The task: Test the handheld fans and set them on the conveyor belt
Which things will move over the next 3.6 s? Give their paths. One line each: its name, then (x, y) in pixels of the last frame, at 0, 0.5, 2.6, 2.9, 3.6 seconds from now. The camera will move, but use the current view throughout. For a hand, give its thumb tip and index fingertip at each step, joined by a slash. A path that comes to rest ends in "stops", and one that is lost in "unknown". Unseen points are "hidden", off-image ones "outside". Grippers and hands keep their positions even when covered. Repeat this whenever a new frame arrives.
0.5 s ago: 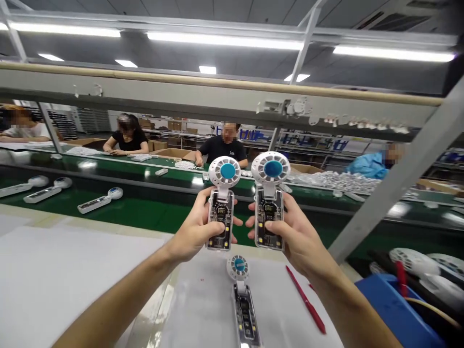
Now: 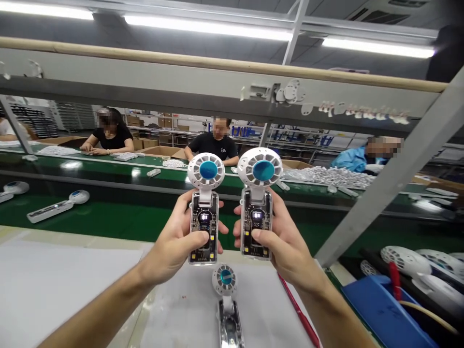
white handheld fan with clear body: (228, 309) (228, 309) (228, 309) (228, 309) (225, 326)
white handheld fan with clear body: (204, 210) (203, 211) (179, 214) (180, 219) (96, 198)
white handheld fan with clear body: (258, 205) (252, 206) (242, 218) (236, 225) (156, 214)
left hand: (213, 229)/(205, 195) (215, 240)/(204, 196) (191, 202)/(184, 202) (188, 211)/(181, 208) (232, 270)/(231, 248)
right hand: (252, 227)/(256, 187) (249, 235)/(251, 186) (233, 211)/(236, 210) (230, 215)/(237, 218) outside

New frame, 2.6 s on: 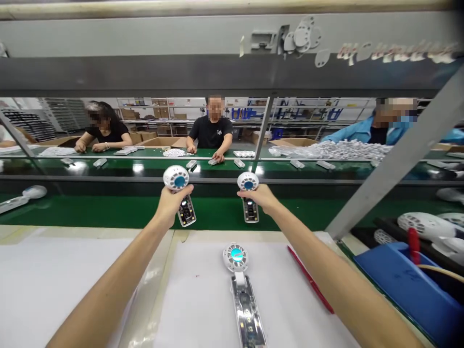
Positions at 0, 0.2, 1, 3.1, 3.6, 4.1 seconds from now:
white handheld fan with clear body: (242, 295) (242, 295) (240, 301) hidden hidden (240, 261)
white handheld fan with clear body: (181, 197) (184, 204) (83, 182) stops
white handheld fan with clear body: (249, 197) (243, 206) (146, 188) stops
left hand: (194, 187)/(188, 188) (192, 198)/(186, 196) (242, 250)/(240, 229) unknown
right hand: (239, 194)/(242, 193) (236, 198)/(243, 201) outside (339, 48)/(331, 66) (334, 49)/(327, 69) (264, 188)/(261, 195)

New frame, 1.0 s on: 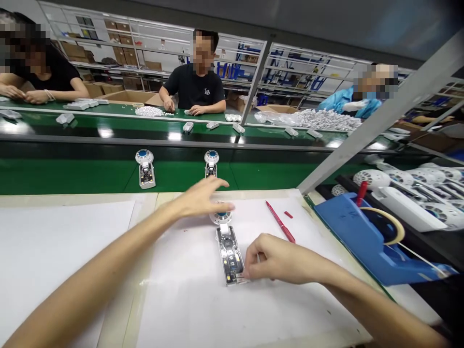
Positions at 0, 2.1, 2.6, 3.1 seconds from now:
white handheld fan with clear body: (228, 244) hidden hidden (233, 212)
right hand: (242, 274)/(249, 279) outside outside (262, 137)/(256, 147)

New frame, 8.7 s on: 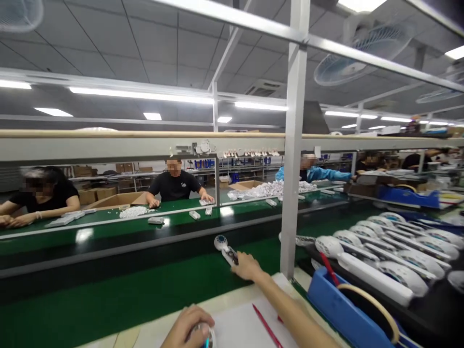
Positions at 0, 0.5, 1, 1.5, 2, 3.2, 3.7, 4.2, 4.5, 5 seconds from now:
white handheld fan with clear body: (204, 340) outside outside outside stops
white handheld fan with clear body: (228, 251) (218, 251) (210, 254) (185, 269) (170, 265) (143, 252) (144, 256) (140, 255) (141, 255) (148, 258)
white handheld fan with clear body: (299, 240) (299, 240) (299, 240) (299, 240) (260, 250) (198, 238) (193, 243) (195, 244) (198, 244) (201, 242)
left hand: (208, 321)/(213, 325) (217, 177)/(218, 159) (221, 170)/(229, 146) (194, 257)/(192, 261) (177, 263)/(173, 255) (157, 271)/(154, 241) (159, 275)/(156, 242) (157, 273)/(151, 241) (160, 280)/(153, 243) (163, 272)/(158, 244)
right hand: (235, 265)/(237, 259) (224, 265)/(226, 263) (214, 269)/(218, 270) unknown

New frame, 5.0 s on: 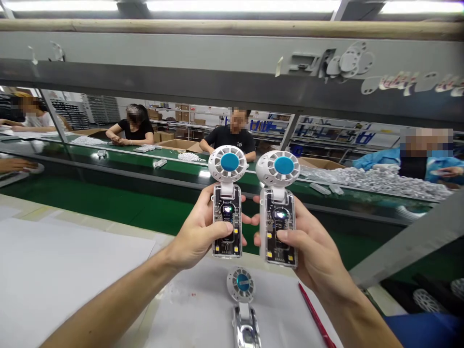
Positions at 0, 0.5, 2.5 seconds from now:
white handheld fan with clear body: (228, 203) (230, 204) (188, 198)
white handheld fan with clear body: (278, 208) (280, 206) (283, 220)
left hand: (240, 223)/(230, 191) (241, 226)/(232, 192) (212, 199)/(203, 191)
right hand: (272, 226)/(265, 195) (272, 226)/(267, 190) (266, 216)/(269, 212)

